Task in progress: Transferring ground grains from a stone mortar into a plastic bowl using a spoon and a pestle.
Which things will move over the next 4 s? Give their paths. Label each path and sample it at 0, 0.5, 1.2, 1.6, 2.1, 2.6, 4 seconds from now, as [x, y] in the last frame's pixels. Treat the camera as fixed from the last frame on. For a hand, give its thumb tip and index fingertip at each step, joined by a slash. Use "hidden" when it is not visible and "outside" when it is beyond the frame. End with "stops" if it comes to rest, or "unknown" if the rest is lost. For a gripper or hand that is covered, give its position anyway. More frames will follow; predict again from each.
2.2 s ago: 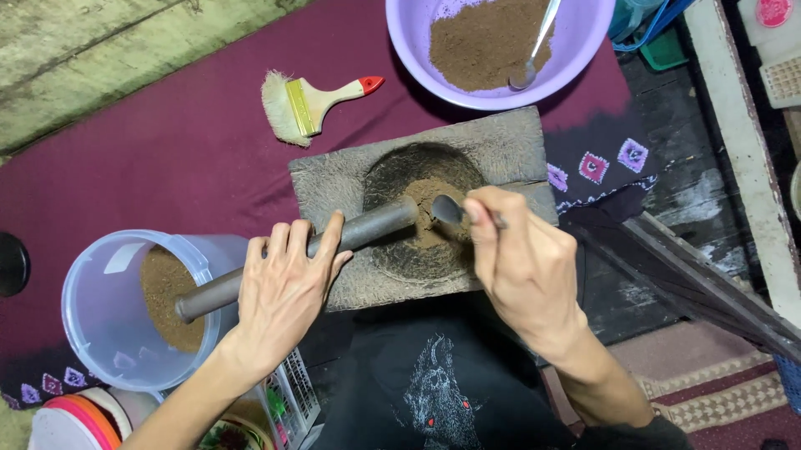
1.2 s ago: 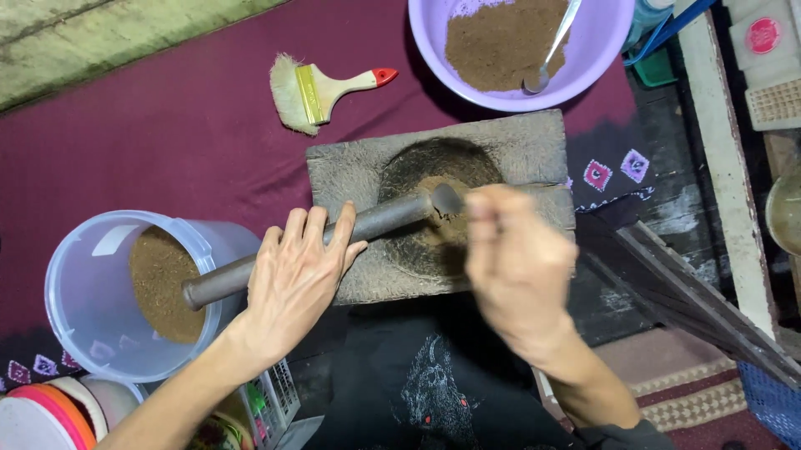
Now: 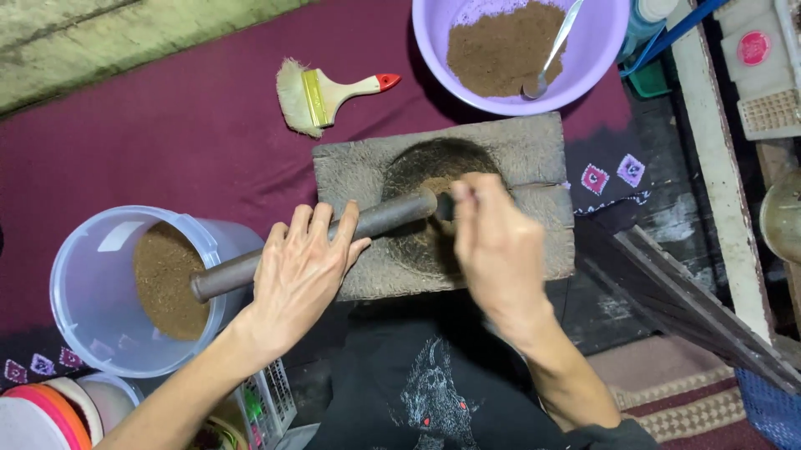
dark cylindrical pestle: [314, 245] [311, 243] [320, 245] [330, 259] [334, 258] [332, 255] [331, 252]
metal spoon: [471, 207] [521, 184] [495, 177] [526, 180] [507, 218] [472, 201] [481, 224]
left hand: [365, 240]/[350, 206] [365, 242]/[349, 206] [367, 243]/[355, 212] [369, 252]/[367, 226] [371, 253]/[369, 226] [369, 248]/[369, 223] [281, 277]/[340, 229]
right hand: [469, 188]/[464, 189] [535, 170]/[527, 169] [515, 159]/[506, 162] [559, 161]/[552, 163] [517, 221]/[519, 217] [465, 206]/[465, 202] [491, 245]/[483, 223]

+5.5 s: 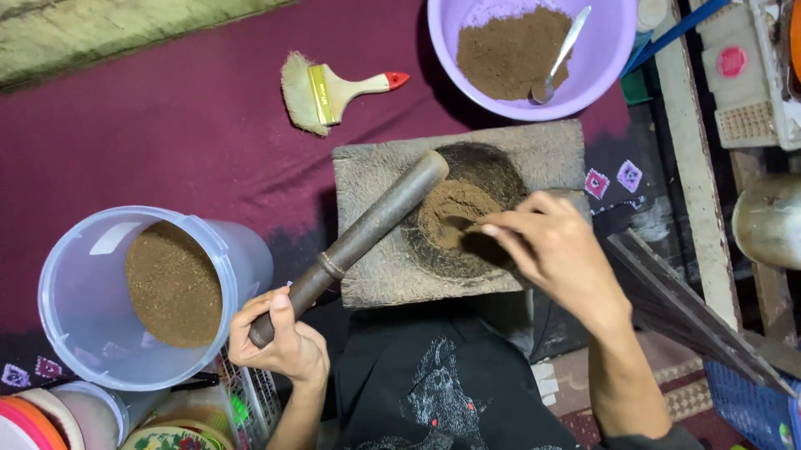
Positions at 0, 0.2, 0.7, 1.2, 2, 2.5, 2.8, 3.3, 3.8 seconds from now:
dark cylindrical pestle: [350, 247] [350, 246] [351, 239] [349, 241] [385, 262] [475, 266] [461, 254] [446, 263] [449, 263]
metal spoon: [491, 229] [508, 184] [489, 212] [513, 228] [572, 198] [504, 212] [548, 257] [568, 183] [537, 264]
left hand: [278, 295]/[271, 304] [273, 296]/[234, 307] [245, 303]/[259, 301] [221, 295]/[263, 310] [283, 241]/[317, 288] [470, 256]/[460, 315] [471, 226]/[459, 274] [462, 248]/[447, 292] [483, 247]/[449, 295]
right hand: [491, 234]/[486, 218] [513, 202]/[508, 189] [502, 234]/[491, 216] [512, 220]/[514, 217] [603, 206]/[594, 197] [504, 225]/[497, 210] [554, 282]/[545, 253] [578, 188]/[567, 172] [553, 285]/[541, 261]

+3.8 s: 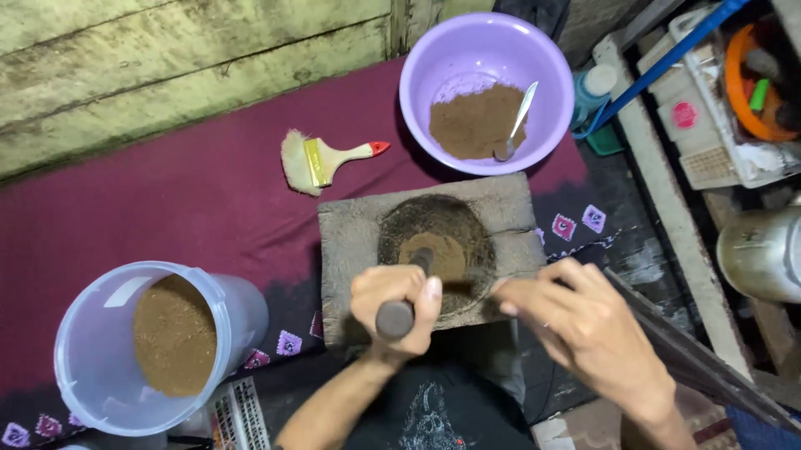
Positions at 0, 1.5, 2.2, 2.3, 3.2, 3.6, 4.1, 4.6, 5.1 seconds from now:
dark cylindrical pestle: [408, 288] [412, 295] [406, 313] [406, 300] [418, 316] [413, 318] [421, 310] [405, 308] [427, 314]
metal spoon: [494, 290] [516, 222] [486, 259] [508, 245] [495, 256] [478, 259] [483, 262] stops
left hand: [433, 272]/[410, 316] [431, 310]/[407, 347] [429, 343]/[387, 362] [421, 309]/[384, 339] [443, 339]/[411, 363] [421, 336]/[399, 364] [443, 334]/[400, 359] [412, 309]/[379, 344] [455, 339]/[422, 369]
right hand: [510, 308]/[496, 287] [523, 228]/[516, 215] [485, 262]/[478, 251] [518, 249]/[504, 237] [491, 264]/[486, 249] [473, 273]/[469, 262] [478, 263]/[473, 252] [477, 279]/[469, 259] [482, 261]/[480, 253]

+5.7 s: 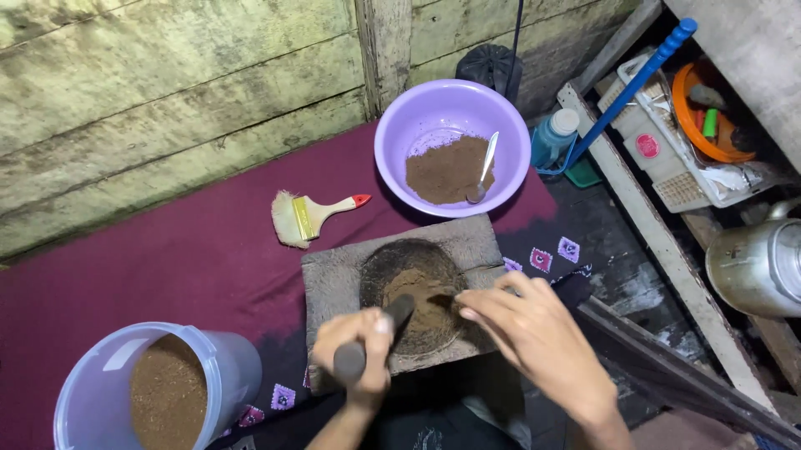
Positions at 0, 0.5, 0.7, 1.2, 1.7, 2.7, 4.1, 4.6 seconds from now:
dark cylindrical pestle: [377, 331] [379, 336] [378, 336] [379, 313] [388, 331] [387, 329] [375, 321] [387, 328]
metal spoon: [464, 301] [467, 285] [466, 277] [453, 333] [458, 275] [459, 270] [468, 330] [475, 261]
left hand: [381, 339]/[374, 361] [388, 340]/[362, 379] [391, 326]/[372, 366] [389, 298]/[375, 337] [395, 323]/[378, 362] [398, 325]/[371, 367] [375, 311]/[373, 343] [398, 324]/[382, 364]
right hand: [459, 326]/[453, 304] [467, 286]/[463, 275] [457, 280]/[454, 270] [442, 340]/[450, 335] [445, 281]/[444, 276] [449, 274]/[448, 267] [468, 350]/[463, 326] [477, 274]/[472, 263]

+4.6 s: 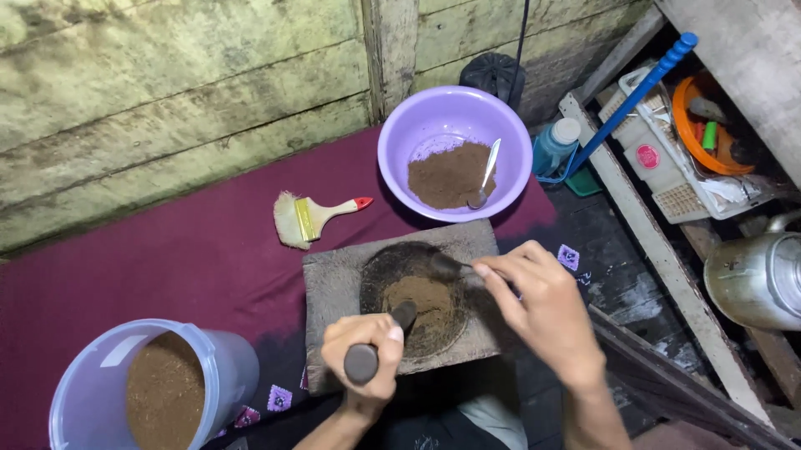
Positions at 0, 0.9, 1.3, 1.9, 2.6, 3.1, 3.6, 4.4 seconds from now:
dark cylindrical pestle: [384, 335] [369, 338] [373, 333] [367, 334] [370, 342] [360, 339] [358, 332] [390, 330]
metal spoon: [473, 269] [469, 280] [456, 301] [457, 278] [444, 313] [438, 303] [438, 312] [476, 300]
left hand: [396, 331]/[379, 371] [367, 333]/[361, 362] [373, 334]/[357, 369] [377, 329]/[358, 361] [379, 344]/[356, 382] [367, 346]/[345, 383] [370, 326]/[348, 367] [405, 315]/[391, 364]
right hand: [474, 282]/[469, 271] [471, 286]/[464, 271] [454, 323]/[447, 300] [458, 276]/[451, 264] [432, 320]/[443, 320] [425, 316]/[425, 302] [433, 319]/[432, 309] [464, 305]/[470, 304]

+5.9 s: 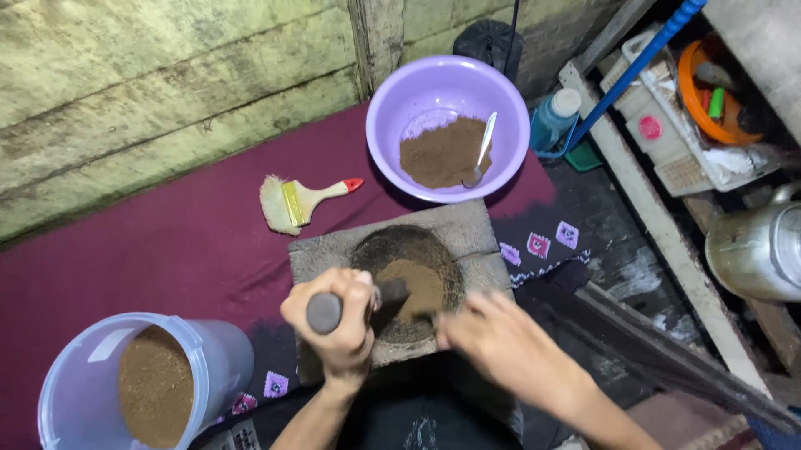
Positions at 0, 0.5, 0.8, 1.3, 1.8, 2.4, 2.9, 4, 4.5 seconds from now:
dark cylindrical pestle: [360, 300] [370, 331] [363, 308] [363, 323] [367, 319] [369, 326] [337, 301] [327, 310] [350, 335]
metal spoon: [448, 321] [434, 262] [454, 322] [442, 251] [440, 333] [433, 271] [429, 308] [439, 278] [437, 290]
left hand: [366, 274]/[363, 318] [391, 325]/[367, 372] [375, 286]/[363, 330] [386, 312]/[360, 352] [381, 306]/[364, 351] [385, 333]/[363, 373] [360, 294]/[340, 337] [345, 316]/[316, 356] [360, 338]/[341, 379]
right hand: [449, 336]/[445, 331] [440, 274]/[430, 262] [462, 344]/[449, 319] [444, 254]/[439, 245] [446, 364]/[440, 337] [447, 278]/[431, 272] [430, 318]/[437, 311] [433, 287]/[437, 280] [431, 300]/[426, 283]

